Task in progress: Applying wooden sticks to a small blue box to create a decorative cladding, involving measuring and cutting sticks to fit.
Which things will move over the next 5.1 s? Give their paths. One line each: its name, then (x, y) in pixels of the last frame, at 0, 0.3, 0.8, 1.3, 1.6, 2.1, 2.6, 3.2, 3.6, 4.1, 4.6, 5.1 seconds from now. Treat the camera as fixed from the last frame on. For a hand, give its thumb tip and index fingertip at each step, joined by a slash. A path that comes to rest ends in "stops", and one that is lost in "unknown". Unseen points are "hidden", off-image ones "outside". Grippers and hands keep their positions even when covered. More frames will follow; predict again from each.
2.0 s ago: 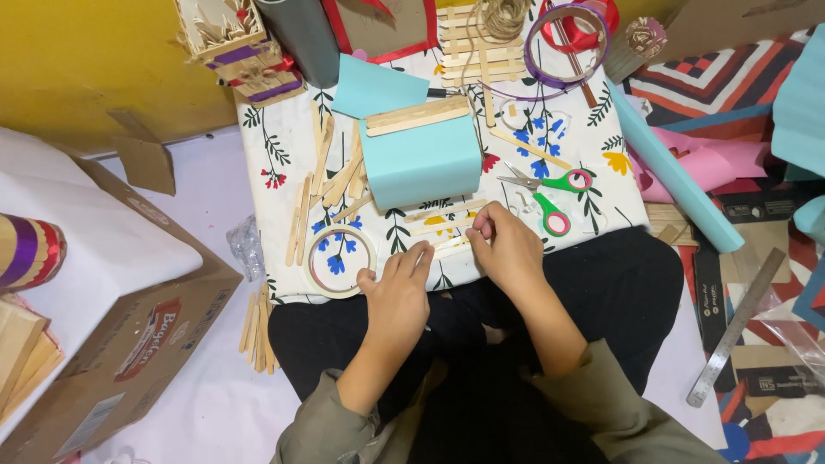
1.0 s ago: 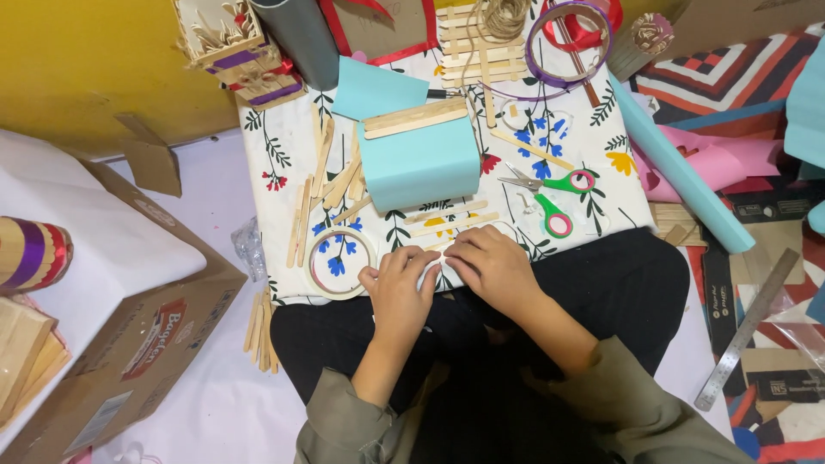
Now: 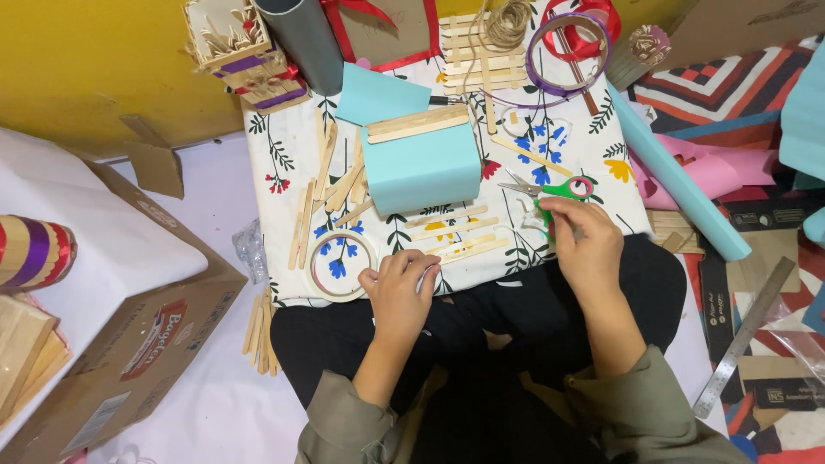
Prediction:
light blue box clad with wooden sticks: (421, 161) (421, 161) (421, 161) (426, 179) stops
wooden craft stick: (470, 251) (466, 258) (431, 160) (431, 179) (431, 186) (429, 189) (428, 188) (430, 187) (427, 194) stops
left hand: (438, 265)/(438, 263) (430, 260)/(430, 260) (359, 166)/(355, 160) (391, 206)/(385, 179) (393, 208)/(388, 181) (386, 202)/(390, 184) (388, 202)/(392, 187) (384, 199)/(385, 184) (399, 207)/(386, 181) (394, 200)/(380, 182) (403, 205)/(383, 182) (395, 203)/(383, 182)
right hand: (557, 211)/(544, 209) (497, 245)/(497, 242) (494, 167)/(493, 154) (489, 172)/(506, 158) (488, 177)/(508, 165) (484, 179)/(502, 164) (484, 176)/(499, 164) (482, 174)/(487, 157) (480, 183)/(484, 170) (480, 186)/(480, 167) (476, 188)/(478, 177) (480, 183)/(477, 176)

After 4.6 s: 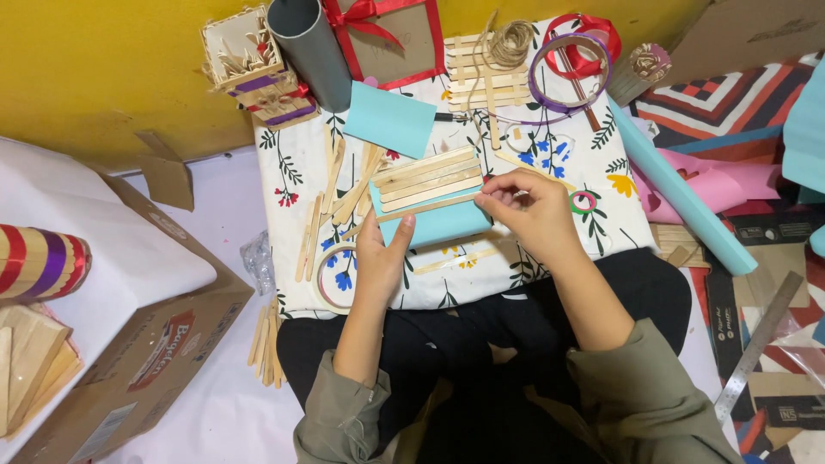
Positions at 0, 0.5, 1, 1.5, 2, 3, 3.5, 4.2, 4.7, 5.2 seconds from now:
wooden craft stick: (428, 208) (430, 205) (433, 204) (433, 200) (433, 199) (427, 195) (424, 187) stops
left hand: (410, 218)/(390, 194) (402, 216)/(390, 194) (393, 212)/(393, 197) (394, 210)/(395, 197) (392, 208)/(390, 194) (402, 213)/(398, 200) (390, 207)/(388, 191) (390, 200)/(388, 189) (388, 199)/(391, 193) (391, 187)/(402, 203)
right hand: (482, 201)/(484, 190) (486, 196)/(483, 189) (486, 194)/(485, 186) (486, 189)/(485, 181) (481, 170)/(482, 173) (461, 190)/(462, 168) (459, 183)/(458, 166) (460, 174)/(459, 145) (457, 175)/(449, 169) (447, 204)/(445, 156)

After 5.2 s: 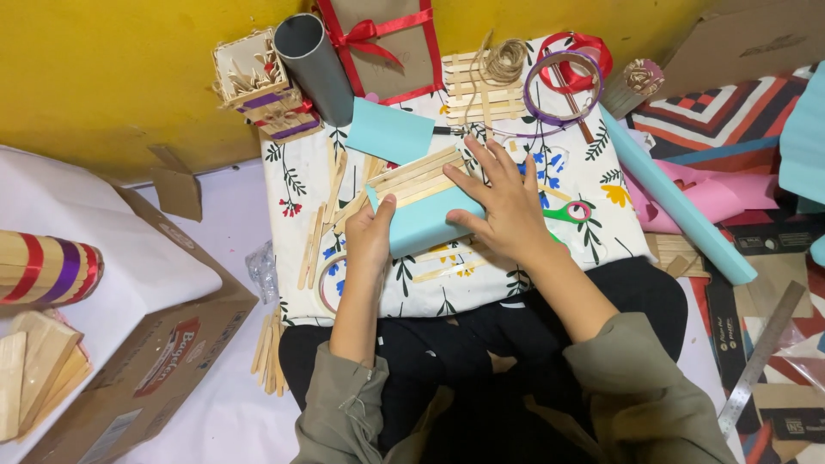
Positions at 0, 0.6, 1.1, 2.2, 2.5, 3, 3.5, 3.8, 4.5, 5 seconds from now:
wooden craft stick: (451, 271) (451, 271) (444, 275) (455, 326) (463, 321) (470, 326) (468, 323) (468, 324) (461, 321) (461, 321)
left hand: (389, 198)/(401, 213) (388, 195)/(400, 212) (389, 270)/(380, 261) (450, 337)/(444, 327) (459, 335)/(468, 319) (470, 343)/(475, 323) (472, 341)/(472, 320) (471, 339)/(470, 319) (465, 335)/(469, 313) (463, 336)/(469, 315)
right hand: (442, 214)/(440, 168) (495, 186)/(499, 165) (460, 270)/(462, 268) (483, 324)/(483, 313) (496, 312)/(506, 299) (485, 333)/(495, 338) (481, 331)/(491, 328) (481, 327)/(500, 327) (476, 309)/(483, 301) (476, 313)/(480, 304)

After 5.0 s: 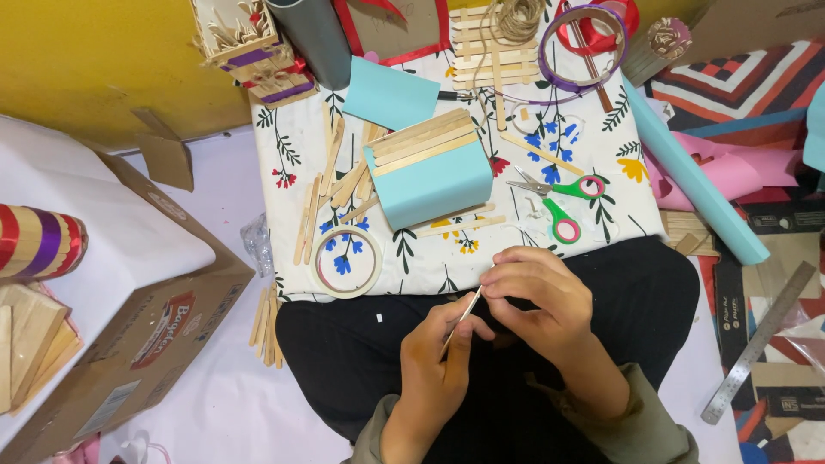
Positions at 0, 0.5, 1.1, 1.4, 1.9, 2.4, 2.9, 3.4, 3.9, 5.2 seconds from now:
wooden craft stick: (425, 155) (425, 155) (425, 155) (425, 155) (425, 155) (425, 155) (425, 155) (428, 158) (428, 165) (434, 169)
wooden craft stick: (469, 307) (471, 306) (477, 301) (477, 298) (460, 261) (467, 274) (469, 185) (434, 168) (434, 178) (446, 200)
left hand: (470, 322)/(477, 298) (468, 321)/(477, 300) (476, 323)/(482, 296) (476, 321)/(481, 296) (439, 298)/(455, 271) (431, 292)/(459, 285) (369, 208)/(352, 192) (417, 198)/(402, 177) (416, 191)/(400, 175) (389, 186)/(384, 172)
right hand: (484, 296)/(490, 288) (485, 295)/(489, 289) (488, 309)/(499, 312) (480, 313)/(494, 310) (481, 329)/(498, 325) (502, 264)/(491, 251) (532, 194)/(548, 172) (492, 152)/(506, 134) (490, 162)/(505, 141) (500, 187)/(516, 160)

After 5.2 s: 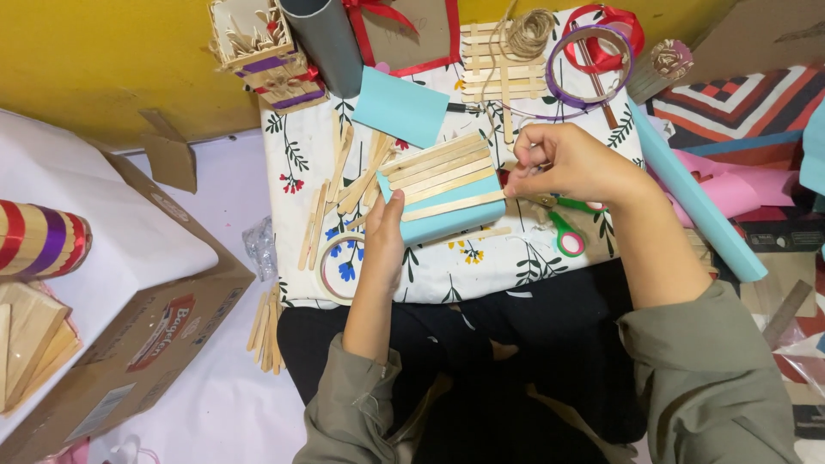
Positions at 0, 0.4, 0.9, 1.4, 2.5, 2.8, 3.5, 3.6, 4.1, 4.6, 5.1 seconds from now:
light blue box clad with wooden sticks: (441, 188) (441, 189) (441, 188) (438, 188) (430, 185) (433, 183) (437, 181) (437, 181) (424, 162) stops
wooden craft stick: (445, 175) (445, 175) (443, 175) (439, 173) (421, 175) (432, 171) (436, 166) (436, 167) (423, 142) (424, 150) (424, 150)
wooden craft stick: (452, 206) (448, 196) (447, 191) (443, 189) (419, 190) (436, 181) (438, 176) (439, 177) (426, 150) (427, 158) (427, 158)
wooden craft stick: (482, 235) (482, 235) (482, 235) (482, 235) hidden hidden hidden hidden (461, 233) (447, 236) (470, 258)
wooden craft stick: (460, 222) (460, 222) (460, 222) (460, 222) (460, 222) (460, 222) (460, 222) (460, 222) (460, 222) (445, 229) (456, 239)
left hand: (397, 192)/(391, 177) (397, 194)/(391, 178) (396, 196)/(392, 179) (394, 192)/(395, 177) (391, 182)/(408, 201) (393, 181)/(410, 201) (400, 176)/(415, 193) (398, 175)/(413, 194) (375, 145)/(391, 165) (356, 220)/(354, 208) (391, 278)/(376, 260)
right hand: (506, 195)/(523, 170) (495, 182)/(516, 160) (500, 179)/(515, 158) (491, 168)/(478, 146) (418, 236)/(430, 166) (454, 206)/(471, 146) (456, 201)/(464, 152) (460, 200)/(466, 152) (497, 226)/(493, 221) (472, 228)/(475, 226) (487, 246)/(486, 243)

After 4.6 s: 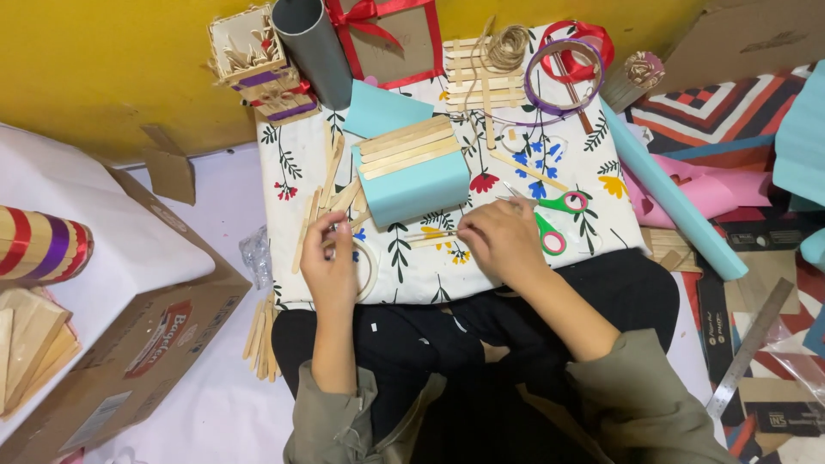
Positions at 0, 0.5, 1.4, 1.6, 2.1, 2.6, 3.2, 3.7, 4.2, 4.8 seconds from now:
wooden craft stick: (434, 241) (458, 262) stops
wooden craft stick: (432, 233) (443, 243) (457, 244) stops
white tape roll: (346, 271) (342, 272) (384, 299) (378, 293) (377, 282) (388, 278) (397, 284) (399, 284) (360, 276) (366, 266)
green-handled scissors: (545, 213) (545, 213) (545, 213) (549, 221) (577, 206) (453, 318) (443, 315) (445, 313) (493, 308) (479, 311)
left hand: (347, 225)/(345, 215) (382, 283)/(367, 265) (382, 318)/(378, 307) (371, 311)/(365, 295) (368, 294)/(368, 277) (396, 281)/(403, 281) (414, 288)/(421, 291) (418, 298)/(423, 290) (391, 289)/(379, 262) (449, 297)/(446, 286)
right hand: (458, 233)/(462, 232) (472, 250)/(472, 247) (548, 254)/(544, 230) (564, 248)/(560, 208) (594, 239)/(581, 198) (436, 374)/(449, 318) (426, 357)/(443, 324) (428, 367)/(436, 303) (462, 357)/(478, 299) (473, 352)/(482, 289)

